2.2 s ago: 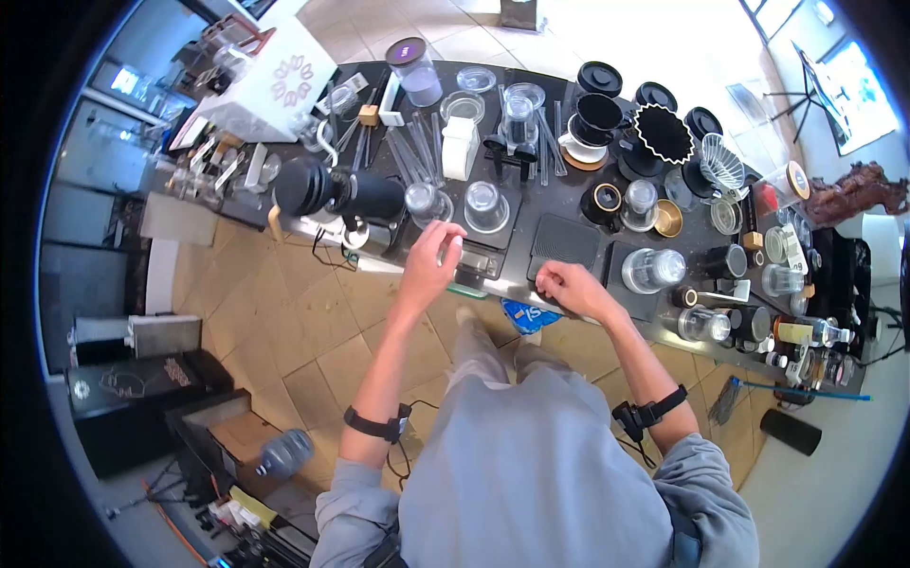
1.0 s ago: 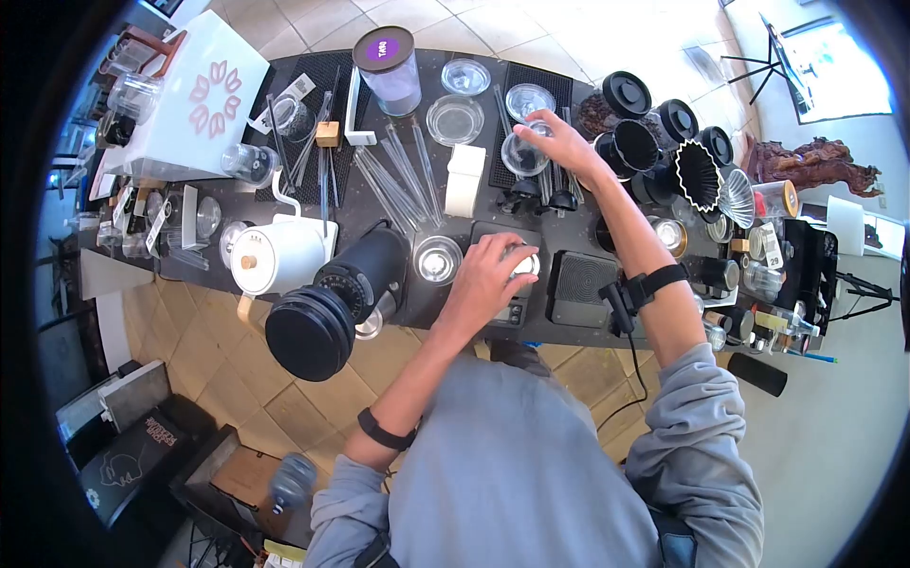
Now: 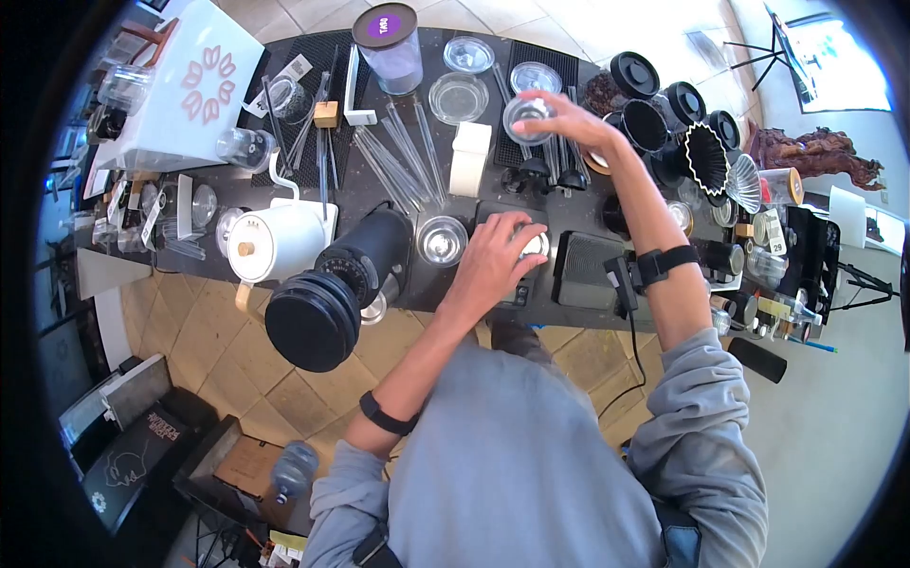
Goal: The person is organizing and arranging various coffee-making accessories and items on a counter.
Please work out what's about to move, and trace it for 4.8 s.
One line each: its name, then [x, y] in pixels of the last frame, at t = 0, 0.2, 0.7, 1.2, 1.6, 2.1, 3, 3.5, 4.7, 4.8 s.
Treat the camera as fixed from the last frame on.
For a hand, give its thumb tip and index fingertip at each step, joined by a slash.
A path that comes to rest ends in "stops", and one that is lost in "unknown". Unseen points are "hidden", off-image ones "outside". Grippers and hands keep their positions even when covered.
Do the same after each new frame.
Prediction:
stack of clear plastic cups: [529, 119] [576, 107] [552, 254] [519, 248] stops
bunch of wrapped straws: [560, 153] [560, 153] [560, 153] [560, 153] [560, 153] [544, 137] [556, 137] [566, 133] [625, 188] [604, 257]
left hand: [542, 260]/[541, 229] [542, 257]/[537, 222] [539, 295]/[541, 213] [530, 285]/[532, 223] [527, 278]/[539, 238] [524, 277]/[539, 237] [523, 275]/[539, 234] [523, 275]/[539, 234] [532, 285]/[535, 226] [540, 293]/[540, 220]
right hand: [520, 131]/[522, 95] [602, 130]/[575, 80] [562, 285]/[556, 208] [592, 195]/[576, 183] [526, 129]/[537, 133] [521, 138]/[535, 140] [537, 135]/[569, 139] [562, 131]/[568, 139] [611, 190]/[625, 201] [586, 267]/[594, 272]

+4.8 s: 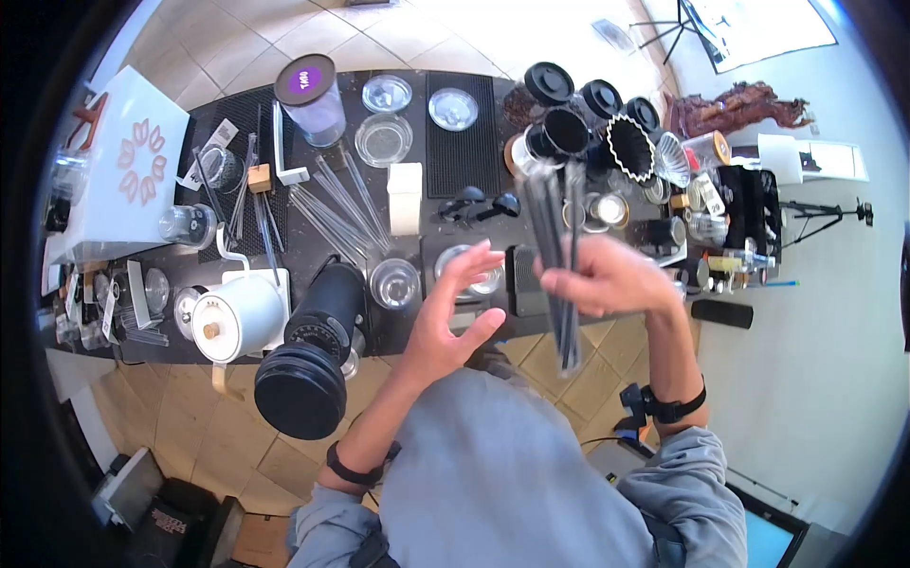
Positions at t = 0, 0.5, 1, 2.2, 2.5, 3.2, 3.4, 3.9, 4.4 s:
bunch of wrapped straws: [557, 267] [563, 414] [671, 427] [786, 298] [800, 226] [755, 181] stops
left hand: [507, 312]/[492, 247] [548, 334]/[531, 305] [662, 366]/[660, 373] [766, 282]/[762, 274] [763, 254]/[759, 249] [754, 244]/[750, 242] [753, 244]/[750, 242] [752, 247]/[749, 246] [752, 254]/[747, 253]
right hand: [543, 280]/[551, 281] [527, 410]/[532, 416] [635, 431]/[623, 420] [785, 311]/[783, 305] [798, 231]/[795, 227] [756, 175]/[756, 176] [754, 174]/[753, 175] [761, 178]/[760, 173] [755, 180]/[759, 171]

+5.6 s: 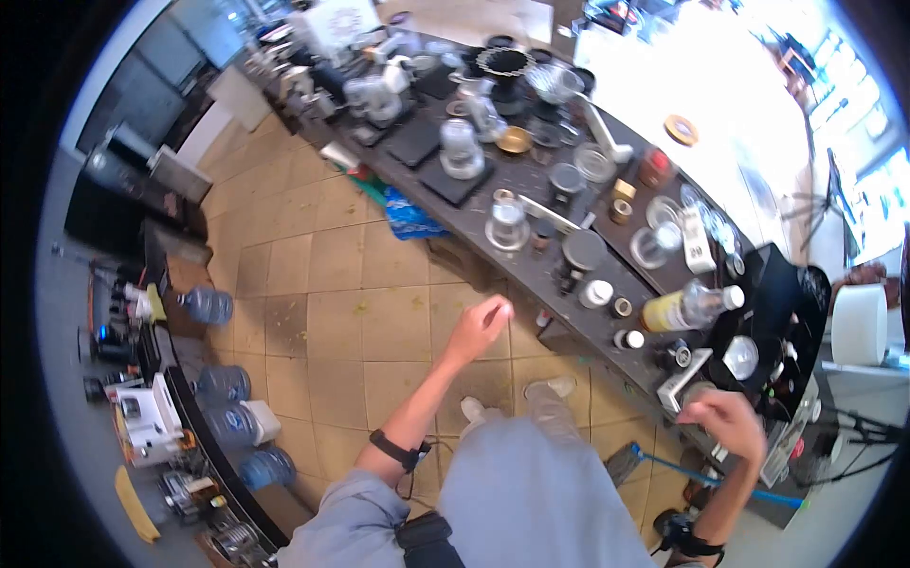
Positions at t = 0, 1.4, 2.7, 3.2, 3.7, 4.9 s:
bunch of wrapped straws: hidden [328, 61] [381, 68] [384, 72] [383, 76] [267, 37]
left hand: [495, 309]/[497, 314] [240, 259]/[244, 261] [288, 40]/[291, 43] [302, 35]/[305, 38] [307, 33]/[309, 36] [271, 20]/[273, 21]
right hand: [694, 403]/[690, 417] [307, 162]/[313, 167] [370, 76]/[393, 71] [378, 78]/[392, 74] [381, 79]/[391, 75] [258, 44]/[263, 50]

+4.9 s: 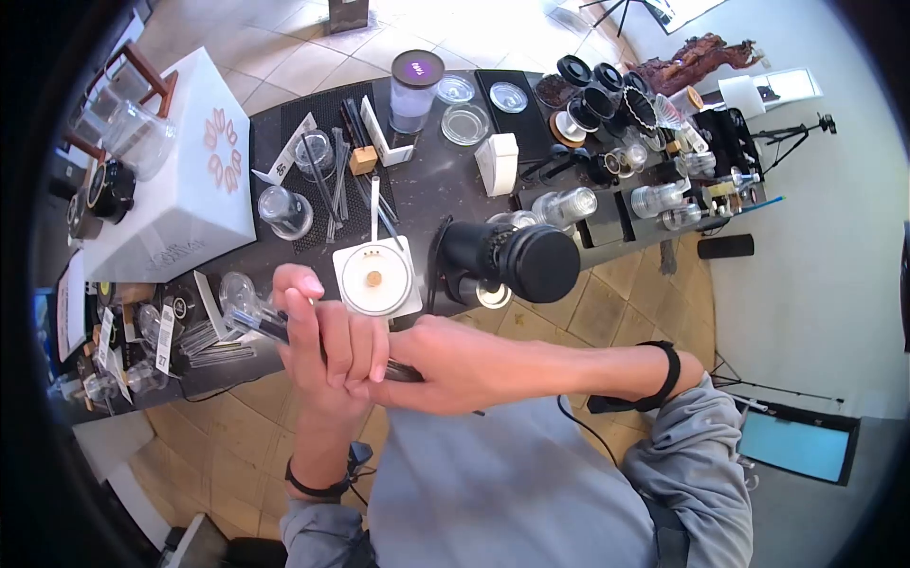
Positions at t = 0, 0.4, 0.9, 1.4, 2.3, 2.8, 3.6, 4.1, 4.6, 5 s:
bunch of wrapped straws: [348, 355] [495, 417] [680, 399] [724, 348] [768, 269] [783, 221] [755, 122] [728, 115] stops
left hand: [282, 303]/[312, 296] [428, 437]/[487, 416] [704, 388]/[696, 394] [743, 318]/[739, 334] [773, 248]/[771, 257] [780, 204]/[779, 208] [759, 168]/[759, 165] [746, 180]/[747, 178] stops
right hand: [375, 398]/[401, 381] [543, 411]/[508, 414] [674, 393]/[659, 396] [715, 359]/[709, 355] [767, 276]/[762, 276] [784, 227]/[782, 224] [762, 128]/[761, 126] [730, 112]/[729, 112] [731, 114]/[728, 116] [745, 116]/[743, 112]

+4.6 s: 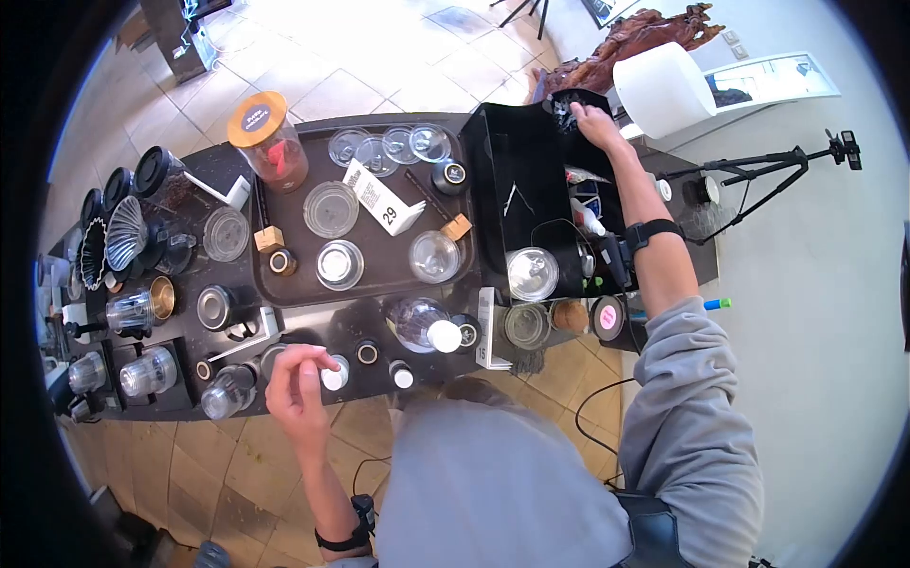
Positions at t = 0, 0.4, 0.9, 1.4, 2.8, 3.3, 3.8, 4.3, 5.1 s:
left hand: [310, 362]/[319, 354] [293, 385]/[303, 375] [319, 467]/[329, 456] [338, 540]/[343, 541] [176, 554]/[179, 553] unknown
right hand: [572, 106]/[579, 114] [589, 98]/[593, 91] [517, 435]/[532, 429] [427, 457]/[431, 447] [111, 466]/[114, 461] unknown

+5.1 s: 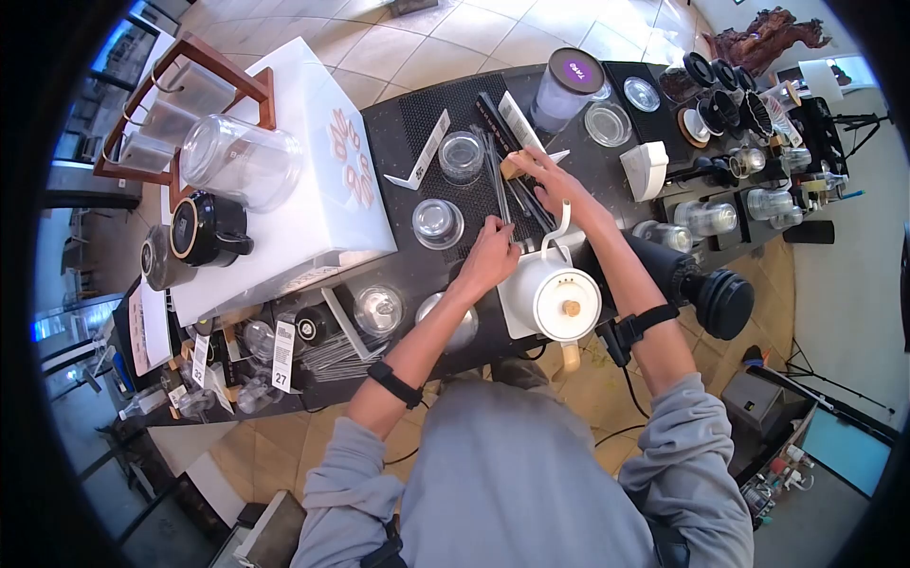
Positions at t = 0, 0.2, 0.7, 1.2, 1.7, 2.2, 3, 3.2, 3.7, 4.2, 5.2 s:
wooden block stand with dark upright: [512, 165] [512, 166] [523, 175] [555, 173] [592, 214] [580, 214] [588, 176] stops
small bunch of wrapped straws: [499, 187] [500, 187] [499, 185] [502, 183] [505, 180] [505, 179] [518, 176] [519, 176] [515, 172] [519, 161] [520, 152]
left hand: [514, 246]/[510, 224] [517, 248]/[515, 227] [515, 248]/[515, 228] [515, 242]/[514, 217] [517, 236]/[515, 206] [521, 232]/[512, 204] [524, 225]/[518, 196] [524, 224]/[519, 196] [518, 225]/[517, 200] stops
right hand: [543, 190]/[512, 156] [541, 190]/[509, 156] [540, 186]/[521, 165] [570, 192]/[558, 167] [606, 230]/[597, 204] [592, 226]/[583, 206] [526, 201]/[534, 170] [524, 192]/[535, 170] [518, 186]/[535, 175] [525, 181]/[536, 173] [528, 173]/[534, 175]

